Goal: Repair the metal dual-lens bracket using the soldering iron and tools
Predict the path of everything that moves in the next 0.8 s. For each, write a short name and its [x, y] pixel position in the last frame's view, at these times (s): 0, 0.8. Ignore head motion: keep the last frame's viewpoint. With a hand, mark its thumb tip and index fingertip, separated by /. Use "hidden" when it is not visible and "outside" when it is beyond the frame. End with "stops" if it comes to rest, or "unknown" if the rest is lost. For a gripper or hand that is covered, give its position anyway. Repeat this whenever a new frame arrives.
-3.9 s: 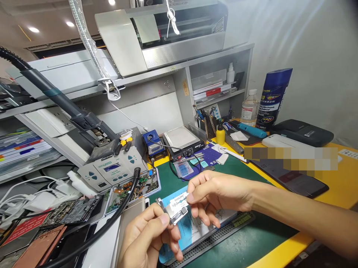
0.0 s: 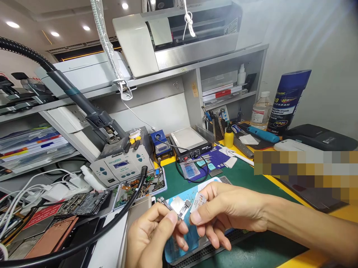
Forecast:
metal dual-lens bracket: [179, 207] [171, 204]
double-edge razor blade: [198, 203] [199, 186]
left hand: [179, 209]/[178, 228] [165, 200]/[162, 217]
right hand: [195, 223]/[199, 236] [196, 177]/[197, 195]

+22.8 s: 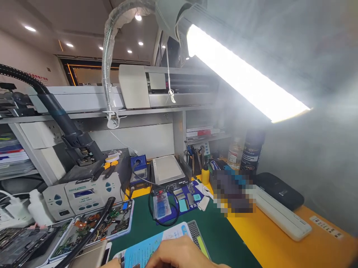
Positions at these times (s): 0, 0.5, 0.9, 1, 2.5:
metal dual-lens bracket: hidden outside outside outside [137, 251]

